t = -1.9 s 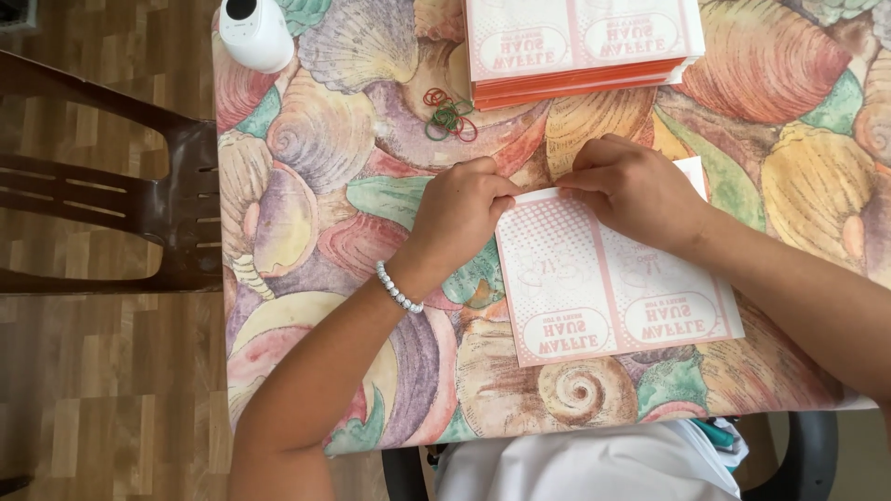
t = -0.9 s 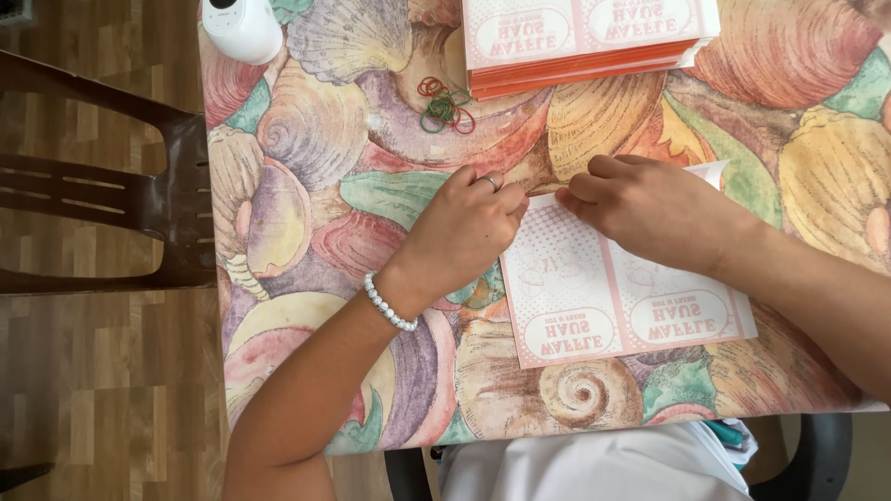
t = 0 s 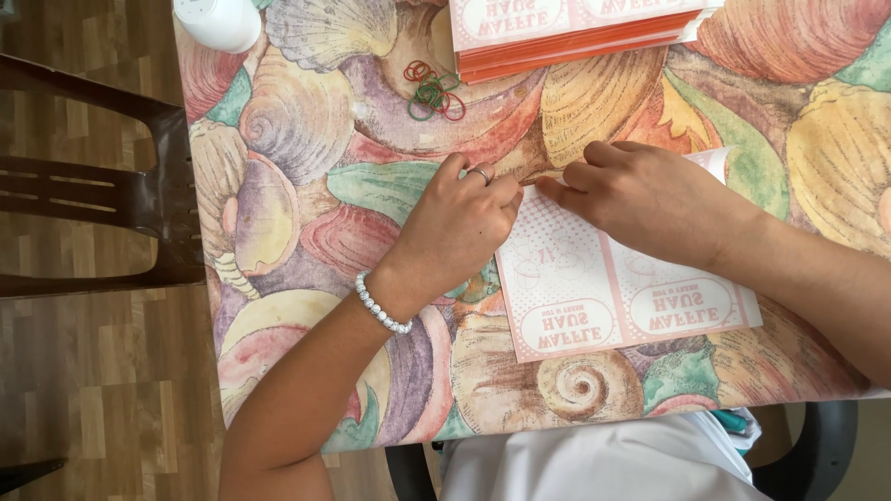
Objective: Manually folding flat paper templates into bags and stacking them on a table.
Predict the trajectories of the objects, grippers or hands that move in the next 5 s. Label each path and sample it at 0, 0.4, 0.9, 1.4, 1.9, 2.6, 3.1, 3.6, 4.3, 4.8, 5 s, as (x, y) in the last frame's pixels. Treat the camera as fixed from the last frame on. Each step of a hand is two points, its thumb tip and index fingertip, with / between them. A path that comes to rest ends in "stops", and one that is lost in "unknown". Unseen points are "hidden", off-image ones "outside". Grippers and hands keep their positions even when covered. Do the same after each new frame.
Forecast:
left hand: (491, 193)/(495, 219) (483, 201)/(486, 232) (494, 202)/(499, 206) (495, 190)/(507, 180) (526, 224)/(537, 187) (537, 215)/(581, 176) (565, 215)/(570, 203) (565, 208)/(607, 174) (573, 206)/(614, 169) (578, 214)/(609, 169) (587, 213)/(598, 179)
right hand: (594, 190)/(545, 183) (590, 193)/(546, 184) (585, 195)/(539, 185) (586, 194)/(545, 188) (635, 186)/(610, 181) (679, 178)/(641, 172) (700, 181)/(670, 170) (702, 181)/(673, 178) (754, 170)/(719, 164) (693, 175)/(670, 164) (699, 167)/(675, 161)

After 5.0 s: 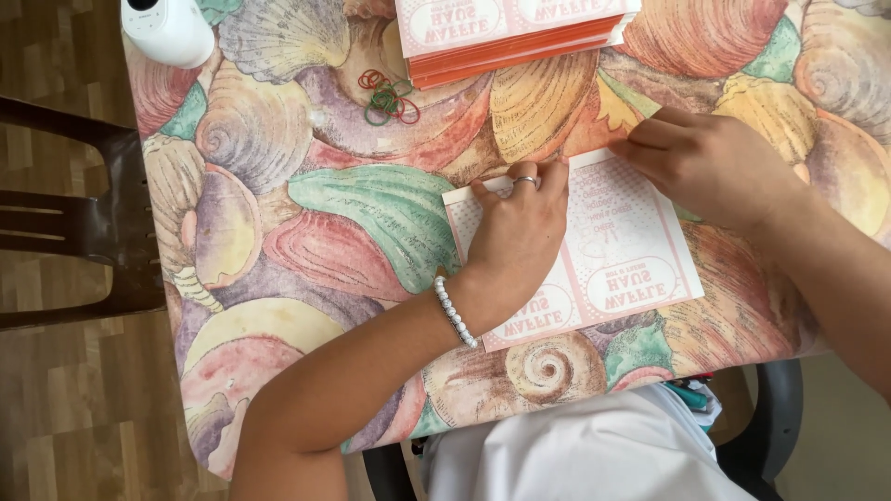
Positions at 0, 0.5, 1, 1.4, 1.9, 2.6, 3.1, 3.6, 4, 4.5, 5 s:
white and orange Waffle Haus paper bag template: (574, 244) (573, 243) (572, 244) (571, 244) (571, 241) (571, 244) (571, 243) (571, 240) (575, 243) (673, 132) (606, 90)
left hand: (542, 202)/(550, 169) (537, 199)/(581, 155) (538, 194)/(575, 163) (552, 190)/(586, 154) (538, 196)/(578, 159) (501, 208)/(525, 166) (494, 213)/(500, 184) (570, 204)/(565, 141) (566, 200)/(571, 142) (594, 144)/(588, 127) (509, 141)/(502, 100)
right hand: (639, 154)/(617, 150) (637, 152)/(638, 164) (640, 153)/(621, 158) (636, 154)/(630, 164) (634, 154)/(611, 153) (637, 162)/(610, 159) (616, 161)/(614, 171) (660, 124)/(634, 129) (722, 74)/(691, 74) (740, 67)/(724, 57) (642, 28)/outside

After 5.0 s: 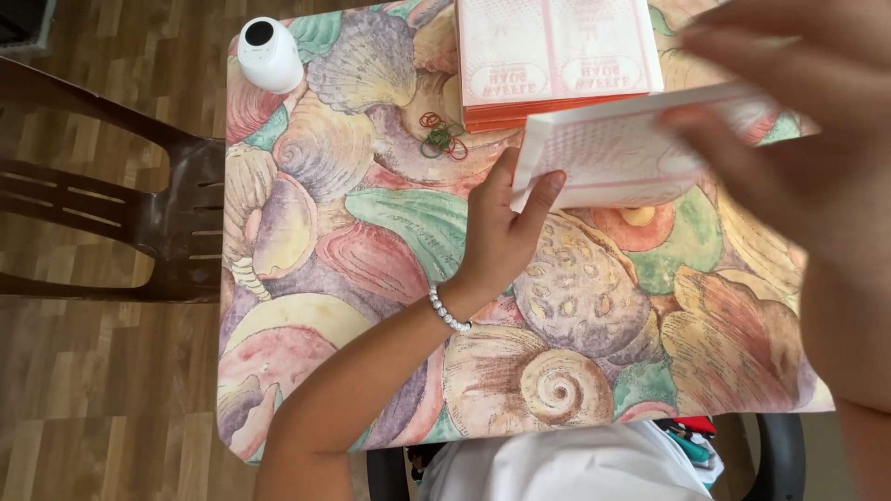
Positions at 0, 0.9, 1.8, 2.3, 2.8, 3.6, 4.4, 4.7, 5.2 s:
white and orange Waffle Haus paper bag template: (640, 146) (588, 278) stops
left hand: (558, 177)/(554, 146) (490, 214)/(485, 198) (503, 247)/(497, 198) (502, 246)/(501, 204) (502, 246)/(501, 200) (503, 245)/(500, 207) (504, 247)/(510, 193) (511, 242)/(535, 203) (517, 235)/(533, 201)
right hand: (673, 104)/(699, 38) (522, 184)/(512, 173) (515, 196)/(513, 188) (546, 198)/(546, 201) (544, 207)/(549, 210) (544, 213)/(542, 218) (538, 208)/(536, 214) (603, 207)/(564, 203) (650, 205)/(629, 214)

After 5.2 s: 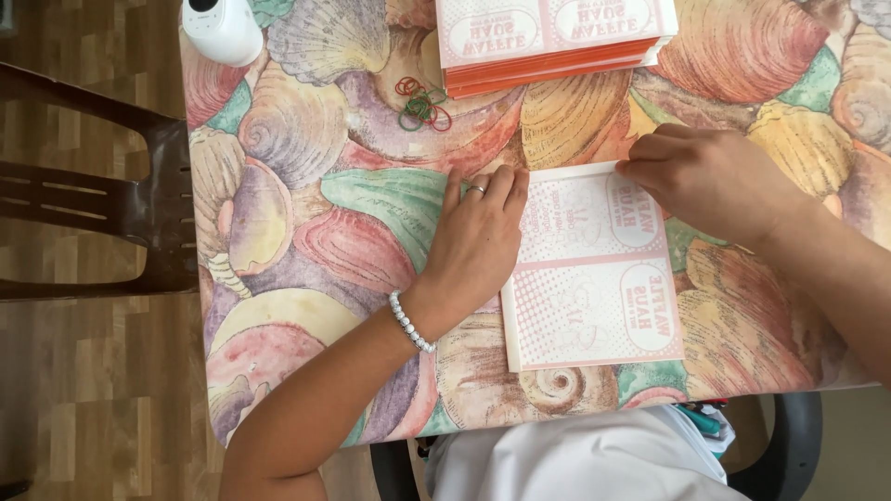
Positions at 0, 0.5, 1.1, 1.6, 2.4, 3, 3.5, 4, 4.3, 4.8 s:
white and orange Waffle Haus paper bag template: (585, 260) (590, 259) (593, 259) (589, 260) (588, 260) (585, 260) (616, 180) (638, 164) (643, 196) (589, 197)
left hand: (507, 212)/(524, 172) (513, 212)/(535, 166) (517, 201)/(551, 166) (522, 208)/(561, 171) (514, 205)/(548, 175) (513, 197)/(502, 184) (513, 137)/(491, 117) (529, 177)/(536, 157) (514, 150)/(522, 130) (531, 147)/(542, 123)
right hand: (658, 168)/(635, 180) (662, 184)/(613, 169) (653, 181)/(599, 159) (649, 182)/(591, 171) (590, 186)/(584, 188) (641, 180)/(624, 164) (650, 172)/(645, 140) (675, 170)/(671, 132) (698, 169)/(682, 161) (671, 226)/(653, 47)

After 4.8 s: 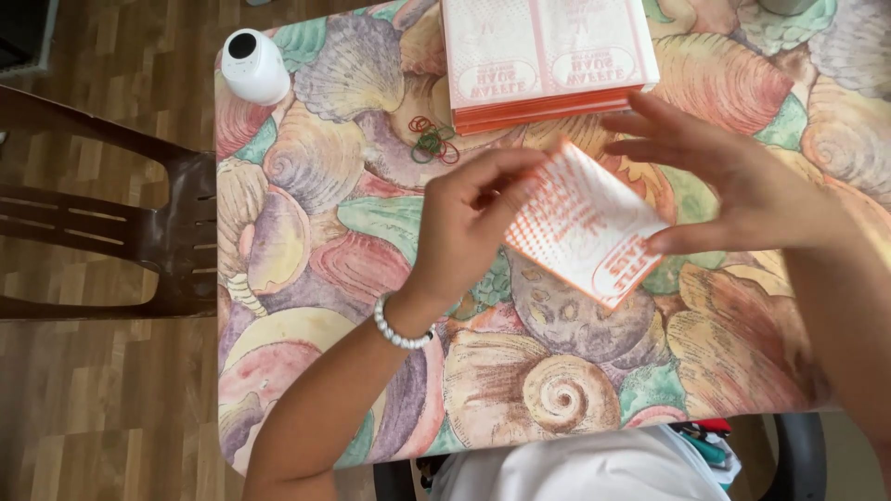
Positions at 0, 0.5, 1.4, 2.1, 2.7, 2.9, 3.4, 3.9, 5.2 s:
white and orange Waffle Haus paper bag template: (585, 223) (608, 209) (590, 225) (559, 270) (606, 228) (605, 230) (598, 247) (595, 227) (601, 215)
left hand: (533, 180)/(542, 159) (542, 207)/(537, 175) (533, 206)/(541, 201) (524, 219)/(527, 217) (536, 203)/(535, 202) (537, 202)/(536, 201) (537, 213)/(535, 217) (525, 191)/(527, 185) (548, 243)/(554, 198)
right hand: (660, 250)/(635, 98) (607, 207)/(613, 167) (634, 242)/(655, 215) (640, 291)/(638, 253) (663, 221)/(670, 190) (665, 216)/(666, 187) (670, 222)/(683, 192) (569, 204)/(601, 164) (596, 265)/(594, 259)

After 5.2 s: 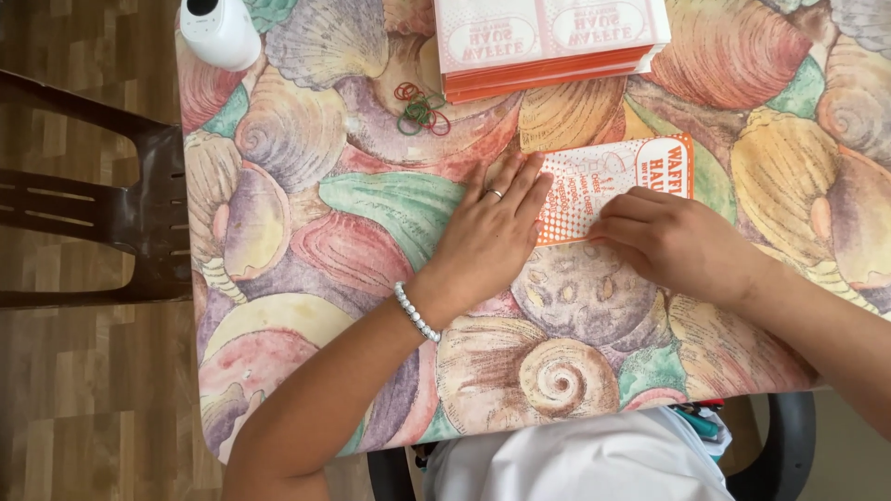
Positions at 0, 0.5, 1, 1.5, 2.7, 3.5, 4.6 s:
white and orange Waffle Haus paper bag template: (601, 192) (610, 190) (611, 189) (611, 189) (600, 191) (600, 191) (632, 171)
left hand: (544, 222)/(551, 174) (539, 234)/(552, 173) (541, 234)/(553, 173) (539, 235)/(552, 176) (541, 240)/(554, 180) (533, 235)/(549, 177) (547, 129)/(545, 146)
right hand: (595, 247)/(593, 239) (645, 253)/(621, 234) (612, 247)/(600, 236) (673, 233)/(642, 227) (662, 196)/(648, 185) (626, 175)/(609, 154) (810, 153)/(823, 88)

